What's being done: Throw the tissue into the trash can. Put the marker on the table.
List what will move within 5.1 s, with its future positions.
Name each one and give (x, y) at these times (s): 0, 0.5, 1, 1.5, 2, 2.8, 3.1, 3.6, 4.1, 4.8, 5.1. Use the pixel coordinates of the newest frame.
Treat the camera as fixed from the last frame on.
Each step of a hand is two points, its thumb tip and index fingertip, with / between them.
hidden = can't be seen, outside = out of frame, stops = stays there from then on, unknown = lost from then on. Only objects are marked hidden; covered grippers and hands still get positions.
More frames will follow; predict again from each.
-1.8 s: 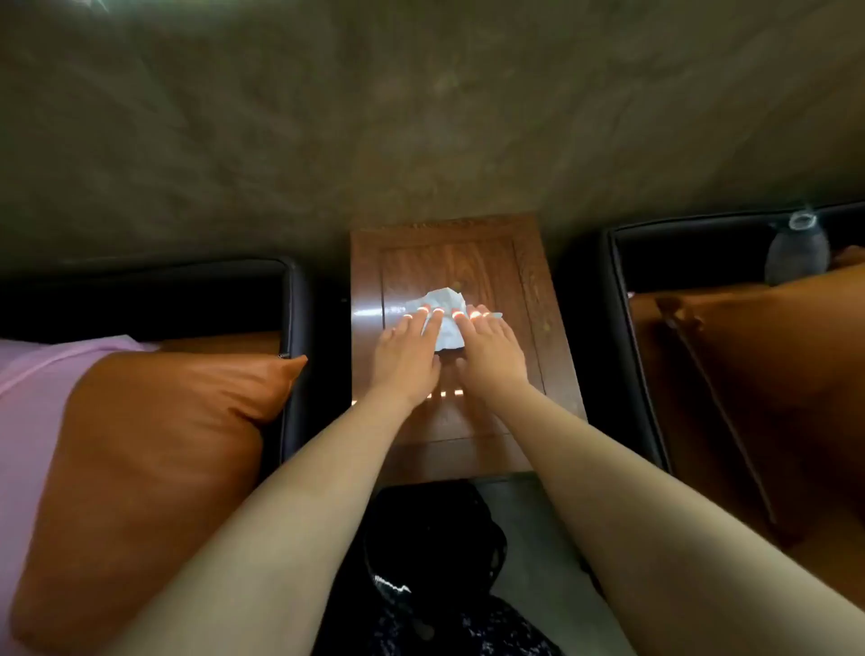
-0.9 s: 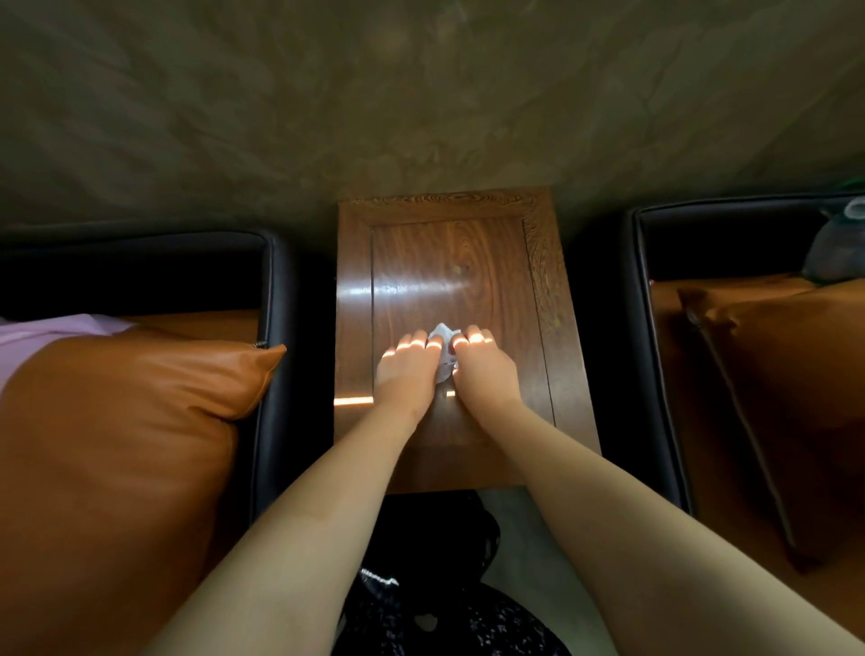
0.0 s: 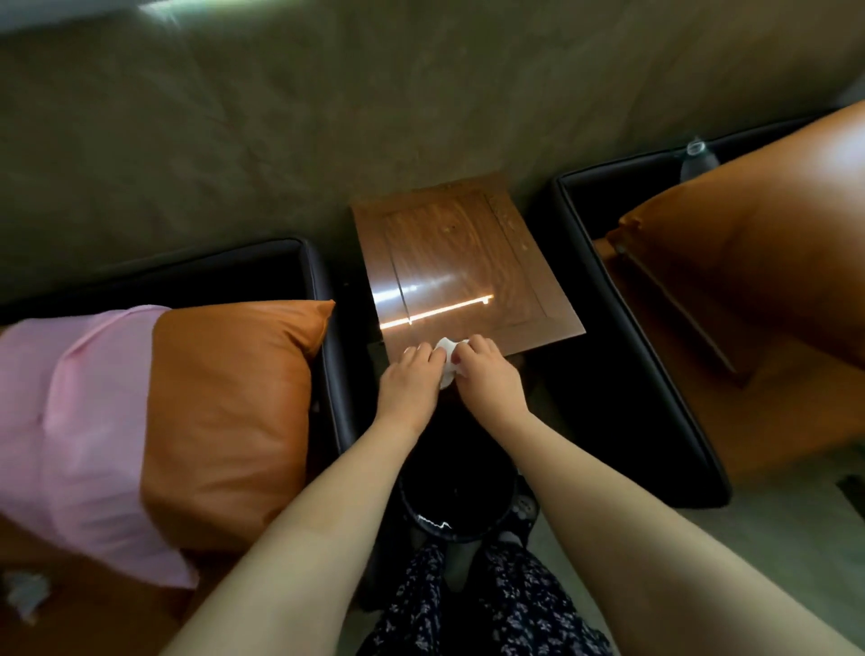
white tissue: (447, 360) (467, 423) (454, 455) (470, 510) (470, 510) (470, 510) hidden hidden hidden hidden hidden
left hand: (439, 374)/(441, 354) (461, 462)/(463, 442) (447, 512)/(441, 458) (428, 511)/(419, 460) (442, 517)/(435, 467) (599, 457)/(597, 405) (734, 444)/(728, 397) (836, 364)/(833, 324) (818, 236)/(816, 202) outside outside
right hand: (461, 374)/(459, 360) (492, 454)/(484, 444) (490, 501)/(477, 479) (482, 501)/(474, 454) (514, 504)/(495, 455) (659, 466)/(668, 409) (786, 454)/(803, 404) outside outside outside outside

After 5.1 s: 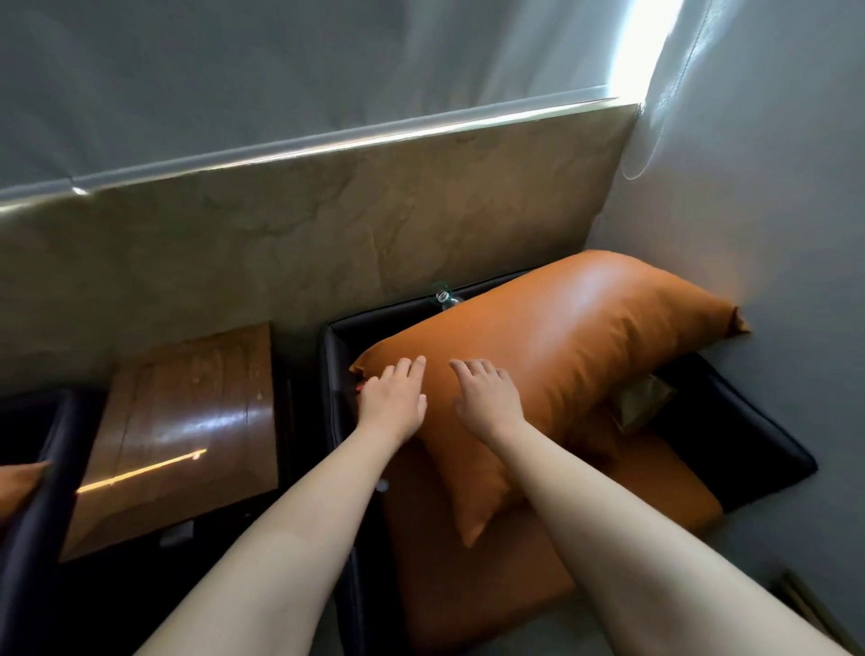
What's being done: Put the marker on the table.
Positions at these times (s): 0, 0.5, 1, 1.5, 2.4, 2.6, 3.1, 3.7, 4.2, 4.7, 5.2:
red and white marker: (359, 388) (359, 388) (359, 388) (359, 388) (359, 388) (359, 388) (384, 379) (364, 336) (319, 336) (256, 352) (241, 345)
left hand: (425, 388)/(418, 347) (343, 384)/(335, 348) (304, 389)/(297, 359) (343, 329)/(333, 309) (370, 375)/(365, 363) (374, 379)/(364, 366) (369, 386)/(371, 384) (360, 343)/(358, 335) (309, 344)/(305, 339) (237, 363)/(236, 355) (219, 353)/(217, 345)
right hand: (459, 388)/(452, 353) (393, 383)/(387, 350) (339, 382)/(332, 355) (369, 322)/(362, 301) (380, 366)/(372, 352) (386, 368)/(378, 354) (384, 370)/(381, 354) (371, 334)/(366, 329) (333, 335)/(332, 329) (275, 347)/(275, 336) (261, 341)/(262, 334)

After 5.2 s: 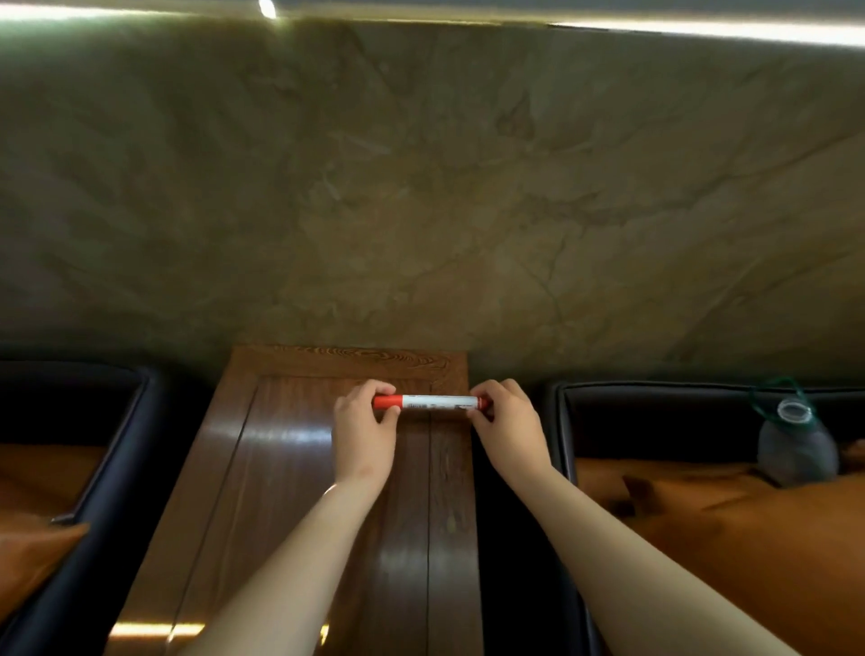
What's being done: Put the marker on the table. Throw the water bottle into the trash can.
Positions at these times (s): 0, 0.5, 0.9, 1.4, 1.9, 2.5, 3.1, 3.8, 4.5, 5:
red and white marker: (432, 402) (424, 357) (420, 347) stops
clear plastic water bottle with green handle: (796, 449) (796, 449) (796, 449) (796, 449) (796, 449) (796, 449) (796, 449) (791, 443) outside outside
left hand: (393, 406)/(395, 391) (394, 364)/(384, 341) (397, 359)/(379, 334) (405, 374)/(381, 345) (451, 392)/(433, 356) (657, 414)/(640, 374) (783, 419)/(765, 385) (719, 440)/(705, 409) (804, 536)/(770, 468) outside/(839, 494)
right hand: (470, 407)/(471, 392) (468, 368)/(466, 353) (452, 373)/(468, 340) (461, 385)/(483, 347) (512, 394)/(530, 350) (719, 406)/(728, 362) (807, 424)/(826, 393) (796, 445)/(794, 411) outside outside

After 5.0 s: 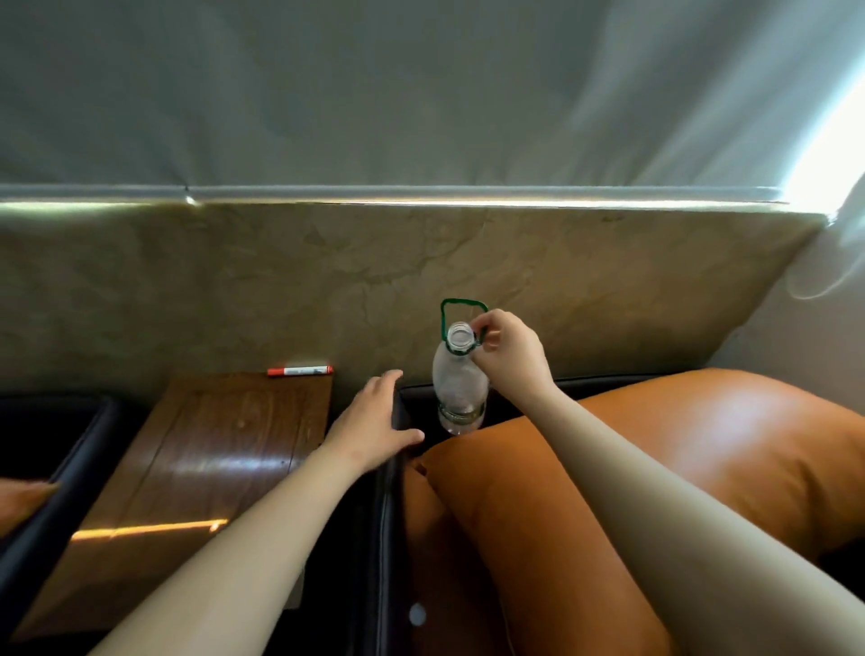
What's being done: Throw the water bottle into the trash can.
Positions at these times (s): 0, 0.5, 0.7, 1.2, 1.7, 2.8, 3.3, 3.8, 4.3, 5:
clear plastic water bottle with green handle: (461, 383) (284, 530) (211, 643) outside outside outside outside outside outside outside
white bottle cap: (418, 614) (418, 614) (418, 614) (418, 614) (418, 614) (427, 625) outside outside outside outside
left hand: (424, 432)/(399, 367) (352, 477)/(279, 378) (292, 563)/(230, 476) outside/(215, 655) outside outside/(311, 649) outside outside outside outside
right hand: (475, 347)/(472, 333) (317, 406)/(327, 375) (262, 505)/(265, 463) outside/(371, 615) outside/(420, 619) (425, 638)/(429, 618) outside outside outside outside

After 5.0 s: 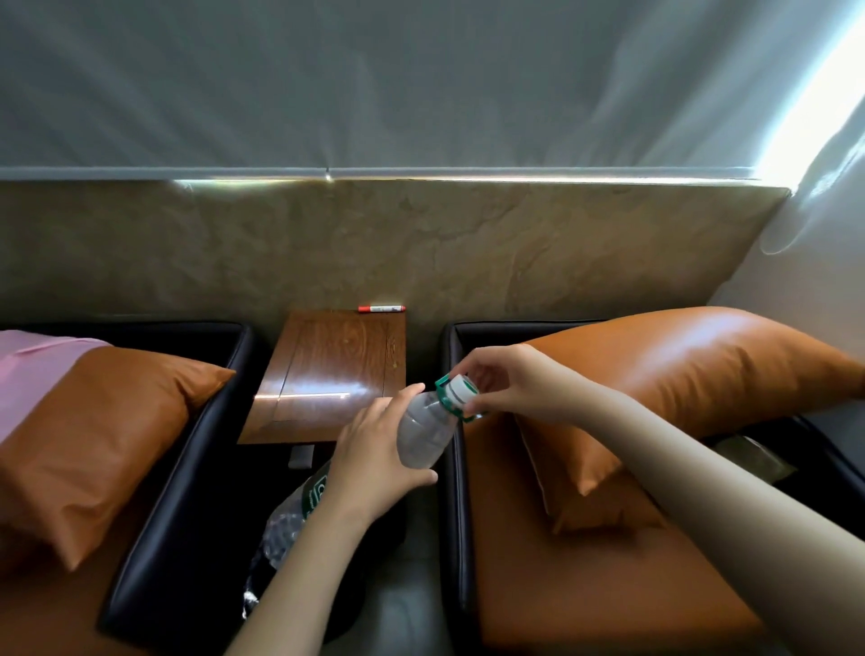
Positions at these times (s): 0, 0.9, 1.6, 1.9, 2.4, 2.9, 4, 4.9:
clear plastic water bottle with green handle: (365, 471) (392, 480) (374, 463) (381, 458) (353, 476) (289, 518) (294, 568) (306, 572)
white bottle cap: (462, 391) (451, 391) (407, 396) (407, 397) (369, 435) (296, 484) (296, 586) (311, 582)
left hand: (441, 474)/(422, 379) (444, 484)/(416, 381) (413, 469)/(373, 390) (413, 464)/(374, 396) (375, 475)/(339, 431) (301, 499)/(292, 473) (306, 594)/(297, 574) (307, 590)/(297, 570)
right hand: (461, 406)/(449, 379) (446, 390)/(445, 380) (412, 395)/(414, 360) (410, 409)/(401, 375) (396, 432)/(376, 399) (323, 478)/(310, 471) (312, 603)/(311, 592) (323, 597)/(340, 577)

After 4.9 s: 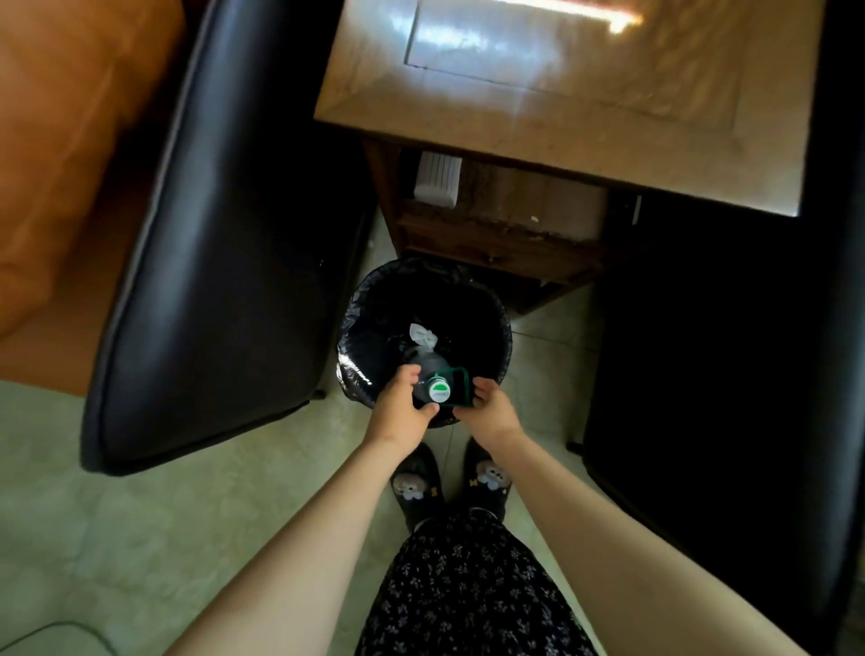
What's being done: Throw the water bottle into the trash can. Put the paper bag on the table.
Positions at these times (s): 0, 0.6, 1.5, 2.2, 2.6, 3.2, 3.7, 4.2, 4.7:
clear plastic water bottle with green handle: (431, 375) (457, 419) hidden hidden hidden hidden hidden hidden hidden
white bottle cap: (439, 390) (459, 431) hidden hidden hidden hidden hidden hidden hidden
left hand: (435, 404)/(418, 367) (480, 445)/(468, 393) outside unknown
right hand: (456, 414)/(475, 383) (507, 461)/(526, 414) outside unknown

